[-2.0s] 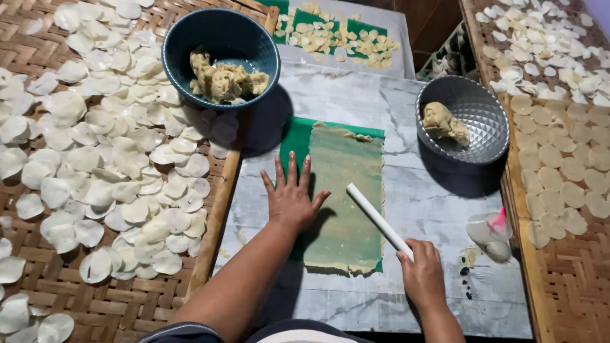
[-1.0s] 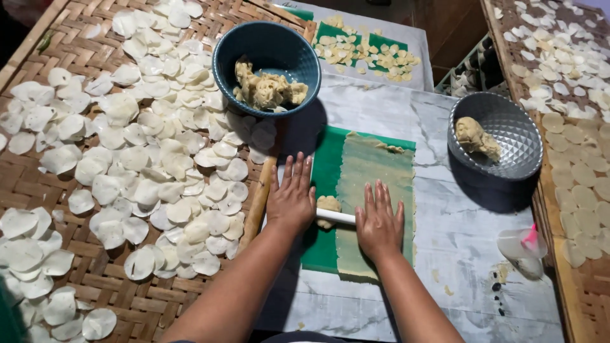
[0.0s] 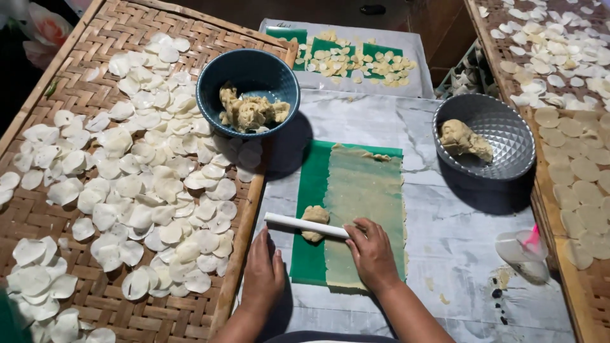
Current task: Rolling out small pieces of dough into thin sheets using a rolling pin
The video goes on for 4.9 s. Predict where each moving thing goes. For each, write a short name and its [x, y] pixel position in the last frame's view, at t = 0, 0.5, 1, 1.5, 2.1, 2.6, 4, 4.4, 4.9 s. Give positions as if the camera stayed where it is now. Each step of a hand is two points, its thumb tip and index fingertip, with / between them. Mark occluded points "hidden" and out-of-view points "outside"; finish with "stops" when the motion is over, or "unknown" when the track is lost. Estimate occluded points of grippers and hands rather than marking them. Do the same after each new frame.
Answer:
white rolling pin: [313, 227] [324, 209] [423, 194] [399, 149] [392, 135] [342, 210] [346, 222] [346, 226] [361, 188]
green mat covered with a thin dough sheet: [350, 213] [350, 213] [350, 213] [349, 213] [367, 212] [367, 200] stops
small lump of dough: [315, 223] [315, 223] [315, 223] [315, 223] [315, 223] [315, 223] [338, 217] stops
left hand: [277, 255]/[267, 230] [293, 243]/[288, 236] [284, 229]/[280, 216] [289, 221]/[289, 223] [316, 217]/[314, 208] [306, 177]/[297, 160] [325, 212]/[315, 186] [324, 207]/[314, 182] [362, 249]/[362, 218]
right hand: [349, 242]/[346, 227] [357, 235]/[357, 224] [419, 236]/[420, 235] [403, 188]/[408, 180] [395, 165]/[409, 148] [365, 222]/[358, 205] [368, 238]/[372, 207] [369, 241]/[364, 216] [399, 214]/[391, 197]

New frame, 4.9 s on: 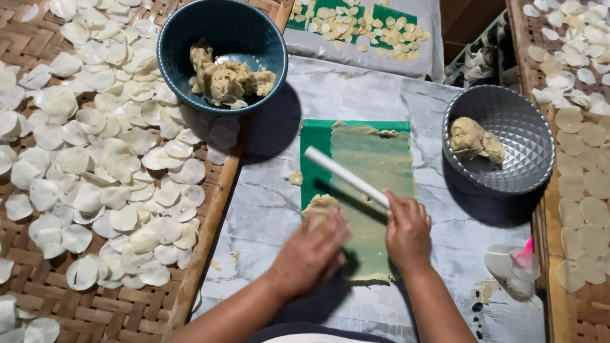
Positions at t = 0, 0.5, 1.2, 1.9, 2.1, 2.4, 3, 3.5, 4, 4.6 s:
white rolling pin: [351, 179] [317, 223] [318, 223] [307, 212] [304, 223] [307, 224] [322, 212] [299, 209] [303, 206] [307, 211]
small lump of dough: [322, 211] [319, 209] [317, 212] [316, 205] [316, 205] [315, 205] [314, 205] [314, 198] [315, 203] [315, 208]
left hand: [340, 252]/[345, 220] [324, 277]/[327, 267] [293, 217]/[287, 188] [305, 263]/[314, 246] [308, 271]/[310, 248] [295, 217]/[291, 189] [290, 190]/[283, 165] [296, 190]/[288, 160] [298, 172]/[285, 145] [297, 179]/[281, 154]
right hand: [387, 214]/[382, 194] [361, 237]/[348, 221] [338, 236]/[354, 204] [349, 232]/[340, 214] [344, 237]/[332, 218] [337, 234]/[329, 220] [323, 218]/[343, 187] [338, 230]/[334, 212] [328, 208]/[349, 180] [327, 206]/[351, 178]

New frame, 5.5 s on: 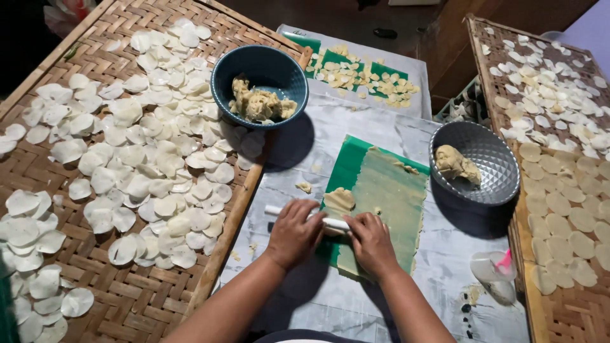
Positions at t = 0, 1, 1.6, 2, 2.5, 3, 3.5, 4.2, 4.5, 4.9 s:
white rolling pin: [315, 219] [323, 224] [336, 222] [331, 238] [330, 232] [329, 236] [326, 252] [322, 247] [324, 258] [327, 260]
small lump of dough: [338, 205] [337, 205] [335, 207] [336, 210] [332, 213] [329, 224] [333, 216] stops
left hand: [325, 224]/[326, 212] [313, 221]/[309, 194] [317, 203]/[311, 187] [310, 214]/[305, 192] [314, 195]/[304, 172] [312, 197]/[300, 175] [309, 233]/[304, 204] [304, 220]/[296, 194] [302, 240]/[300, 212] [306, 244]/[301, 214]
right hand: [347, 234]/[343, 220] [343, 239]/[353, 213] [374, 245]/[368, 222] [366, 258]/[362, 234] [350, 230]/[370, 211] [350, 223]/[369, 204] [354, 265]/[352, 249] [336, 237]/[354, 210] [340, 265]/[355, 235] [345, 267]/[360, 239]

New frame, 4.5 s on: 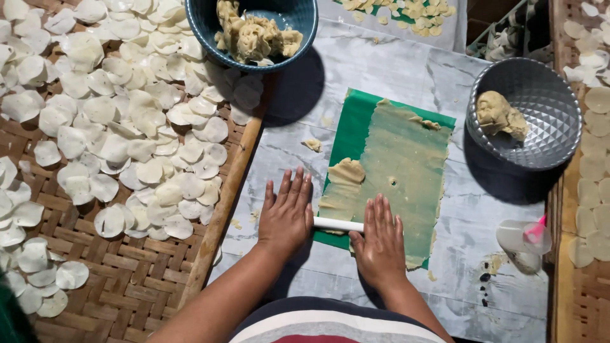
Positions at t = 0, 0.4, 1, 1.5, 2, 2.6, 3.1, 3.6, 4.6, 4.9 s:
white rolling pin: [334, 224] [337, 227] [344, 233] [340, 212] [337, 193] [340, 225] [338, 238] [339, 231] [340, 192] [341, 179]
small lump of dough: [344, 182] [345, 182] [344, 180] [347, 179] [348, 177] [346, 175] [346, 175] [346, 175] [343, 172] [342, 167]
left hand: [310, 204]/[308, 173] [314, 209]/[310, 177] [318, 218]/[312, 184] [319, 171]/[303, 141] [333, 135]/[321, 103] [316, 206]/[304, 176] [316, 220]/[309, 189] [320, 208]/[309, 177] [322, 175]/[316, 149] [324, 141]/[312, 114]
right hand: [351, 231]/[370, 200] [356, 234]/[376, 205] [365, 250]/[363, 229] [356, 212]/[379, 186] [366, 163]/[389, 139] [361, 228]/[373, 202] [361, 237]/[377, 210] [361, 226]/[373, 197] [362, 189]/[384, 166] [363, 158]/[382, 137]

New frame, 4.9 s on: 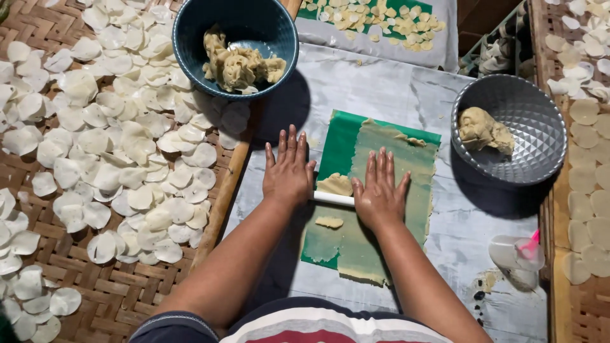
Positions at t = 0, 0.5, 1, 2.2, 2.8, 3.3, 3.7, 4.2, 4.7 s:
white rolling pin: [333, 198] [331, 226] [340, 218] [330, 235] [334, 239] [333, 277] [333, 227] stops
left hand: [313, 160]/[302, 135] [307, 225]/[301, 196] [319, 218]/[315, 208] [313, 208]/[301, 177] [309, 207]/[296, 179] [303, 273]/[300, 245] [307, 196]/[302, 171] [307, 194]/[299, 166] [307, 199]/[297, 171]
right hand: [354, 176]/[373, 154] [350, 239]/[366, 209] [362, 230]/[362, 217] [350, 234]/[370, 207] [362, 227]/[372, 201] [366, 289]/[365, 272] [366, 243]/[364, 226] [363, 215]/[379, 193] [361, 222]/[380, 197]

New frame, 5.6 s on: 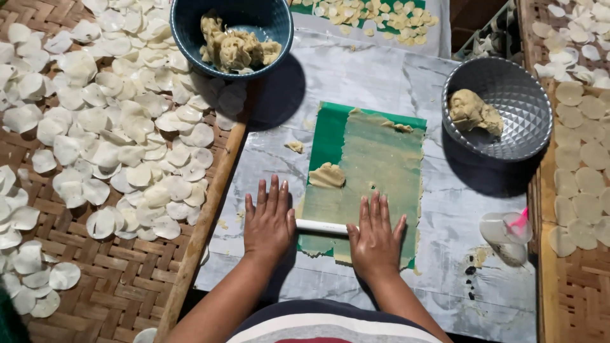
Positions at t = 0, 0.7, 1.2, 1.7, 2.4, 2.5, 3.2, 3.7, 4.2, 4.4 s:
white rolling pin: [321, 227] [319, 225] [325, 194] [320, 211] [332, 176] [330, 175] [325, 193] [327, 175] [322, 204] [319, 202]
small lump of dough: [327, 175] [327, 175] [327, 175] [327, 175] [326, 165] [325, 163] [323, 173] [327, 162] [323, 166] [323, 166]
left hand: [292, 211]/[284, 181] [292, 209]/[283, 181] [300, 148]/[289, 125] [294, 174]/[280, 148] [306, 149]/[297, 125] [306, 148]/[298, 122] [302, 176]/[297, 148] [307, 134]/[294, 110] [294, 195]/[286, 166] [292, 194]/[287, 167]
right hand: [348, 226]/[364, 199] [346, 222]/[364, 196] [348, 164]/[366, 140] [345, 191]/[361, 165] [343, 185]/[359, 155] [343, 177]/[361, 147] [342, 199]/[361, 173] [345, 156]/[360, 134] [341, 215]/[350, 186] [346, 214]/[348, 202]

